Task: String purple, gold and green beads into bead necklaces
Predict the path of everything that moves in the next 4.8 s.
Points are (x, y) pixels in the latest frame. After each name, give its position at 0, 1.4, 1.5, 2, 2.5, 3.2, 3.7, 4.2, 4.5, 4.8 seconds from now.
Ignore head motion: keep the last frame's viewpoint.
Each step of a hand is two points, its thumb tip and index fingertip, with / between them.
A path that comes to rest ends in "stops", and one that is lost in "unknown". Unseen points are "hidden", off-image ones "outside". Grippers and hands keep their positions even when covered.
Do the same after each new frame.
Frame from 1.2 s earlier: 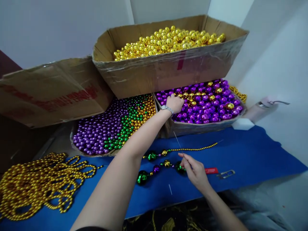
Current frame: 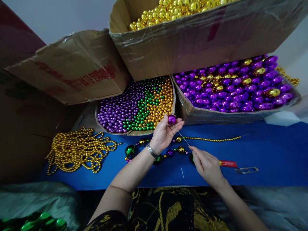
long beading needle: (184, 139) (185, 139) (188, 141) (185, 128) (184, 128) (191, 125) (197, 125) (202, 122) (190, 123) (187, 126)
large purple bead: (172, 120) (177, 129) (182, 134) (192, 138) (191, 138) (198, 137) (204, 136) (208, 134) (198, 135) (195, 136)
small green bead: hidden hidden hidden hidden (171, 111) (194, 130) (200, 129) (204, 127) (193, 127) (190, 129)
large gold bead: hidden hidden hidden hidden hidden hidden hidden (203, 83) (184, 106) (180, 110)
left hand: (166, 114)/(176, 117) (177, 130)/(178, 125) (177, 128)/(179, 122) (163, 98)/(163, 95) (170, 110)/(173, 108) (191, 103)/(195, 97) (205, 84)/(209, 80) (204, 76)/(205, 77) (181, 100)/(185, 102) (176, 104)/(182, 108)
right hand: (194, 154)/(189, 146) (192, 151)/(187, 143) (194, 150)/(188, 143) (196, 148)/(193, 143) (197, 149)/(192, 143) (201, 146)/(198, 142) (209, 145)/(205, 140) (211, 143)/(207, 138) (202, 144)/(198, 139) (199, 146)/(195, 140)

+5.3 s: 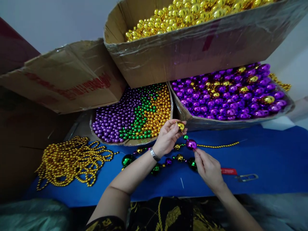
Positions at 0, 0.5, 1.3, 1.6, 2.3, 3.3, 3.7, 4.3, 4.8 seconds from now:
long beading needle: (184, 133) (183, 136) (184, 136) (190, 137) (188, 137) (180, 142) (182, 142) (204, 150) (212, 146)
large purple bead: (192, 144) (188, 146) (190, 145) (195, 145) (193, 145) (188, 150) (190, 150) (206, 154) (206, 160)
small green bead: (186, 137) (184, 139) (186, 138) (191, 139) (189, 139) (182, 145) (184, 144) hidden hidden
large gold bead: (180, 127) (179, 132) (181, 132) (188, 132) (186, 133) (176, 138) (178, 139) (204, 150) (209, 158)
left hand: (181, 127)/(179, 123) (181, 133)/(178, 127) (167, 123)/(171, 121) (148, 110)/(150, 109) (132, 120)/(135, 118) (167, 129)/(169, 126) (169, 129)/(171, 126) (205, 147)/(203, 146) (211, 145)/(208, 146)
right hand: (196, 154)/(192, 150) (191, 152)/(188, 152) (193, 152)/(190, 152) (196, 153)/(192, 153) (193, 153)/(191, 151) (193, 158)/(190, 157) (195, 158)/(192, 158) (205, 157)/(202, 154) (214, 158)/(211, 148)

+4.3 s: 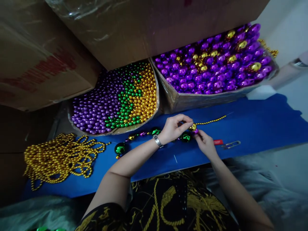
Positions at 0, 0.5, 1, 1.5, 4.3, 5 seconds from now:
long beading needle: (193, 126) (199, 121) (200, 122) (220, 104) (158, 135) (150, 147)
partly strung bead necklace: (153, 138) (155, 144) (156, 140) (152, 140) (134, 148) (134, 148)
large purple bead: (196, 131) (174, 138) (152, 146) stops
large gold bead: (193, 127) (164, 147) stops
large green bead: hidden hidden hidden hidden (2, 206) (128, 143)
left hand: (193, 123)/(192, 123) (197, 119)/(195, 120) (198, 124)/(195, 111) (177, 146)/(175, 140) (22, 202)/(3, 189) (126, 144)/(127, 133)
right hand: (195, 134)/(193, 132) (202, 133)/(200, 124) (202, 125)/(198, 124) (214, 119)/(212, 121) (170, 150)/(164, 145) (166, 157)/(160, 154)

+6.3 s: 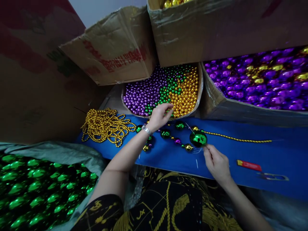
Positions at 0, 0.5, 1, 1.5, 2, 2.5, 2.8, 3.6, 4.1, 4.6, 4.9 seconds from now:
long beading needle: (192, 130) (198, 129) (196, 129) (208, 133) (214, 135) (220, 131) (220, 129) (200, 132) (198, 133) (205, 137) (206, 127)
large green bead: (198, 139) (203, 137) (201, 137) (209, 138) (209, 145) (207, 149) stops
small gold bead: hidden (185, 100) (189, 118) (205, 130) hidden hidden hidden hidden hidden hidden hidden
large purple bead: hidden hidden hidden hidden hidden hidden hidden (189, 118) (186, 117) (200, 129) (214, 137)
left hand: (173, 111)/(175, 108) (186, 103)/(188, 101) (190, 117)/(189, 116) (206, 131)/(203, 128) (213, 135)/(210, 136) (247, 98)/(242, 97) (238, 97)/(237, 90) (188, 115)/(189, 111) (191, 121)/(187, 113) (198, 129)/(194, 113) (180, 100)/(180, 96)
right hand: (205, 149)/(202, 149) (212, 148)/(208, 148) (211, 149)/(207, 146) (219, 147)/(216, 144) (217, 146)/(213, 139) (225, 143)/(218, 139) (226, 143)/(219, 139) (213, 148)/(209, 142) (210, 149)/(206, 143) (213, 147)/(207, 142) (220, 147)/(215, 144)

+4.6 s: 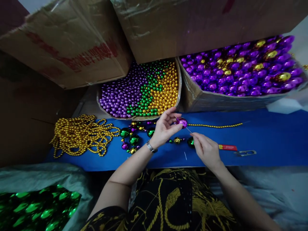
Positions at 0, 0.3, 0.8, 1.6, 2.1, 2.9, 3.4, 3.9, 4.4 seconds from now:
long beading needle: (189, 130) (189, 120) (190, 119) (188, 120) (191, 121) (186, 121) stops
large purple bead: (182, 123) (196, 129) (198, 128) (195, 129) (198, 129) (194, 130) (191, 131) (191, 131) (193, 131)
left hand: (180, 123)/(175, 108) (160, 97)/(160, 93) (150, 82)/(152, 81) (132, 106)/(136, 105) (135, 102)/(136, 100) (149, 107)/(153, 104) (171, 109)/(172, 108) (173, 110)/(174, 110) (175, 114)/(176, 110)
right hand: (196, 138)/(191, 134) (202, 137)/(198, 135) (203, 136)/(199, 134) (200, 137)/(197, 134) (204, 137)/(201, 134) (199, 138)/(197, 136) (197, 138)/(194, 135) (198, 139)/(194, 135) (201, 139)/(196, 135)

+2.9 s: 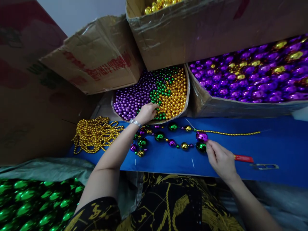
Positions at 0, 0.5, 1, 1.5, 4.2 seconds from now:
long beading needle: (193, 127) (188, 127) (190, 128) (191, 127) (211, 117)
large purple bead: (202, 137) (198, 137) (199, 138) (201, 138) (216, 130)
small green bead: hidden (178, 116) (179, 117) (181, 119) (213, 122)
left hand: (156, 111)/(160, 109) (177, 115)/(179, 113) (179, 116)/(180, 115) (181, 120)/(183, 115) (207, 114)/(189, 94)
right hand: (207, 145)/(205, 143) (205, 145)/(201, 142) (206, 146)/(201, 142) (209, 146)/(204, 142) (218, 140)/(216, 138)

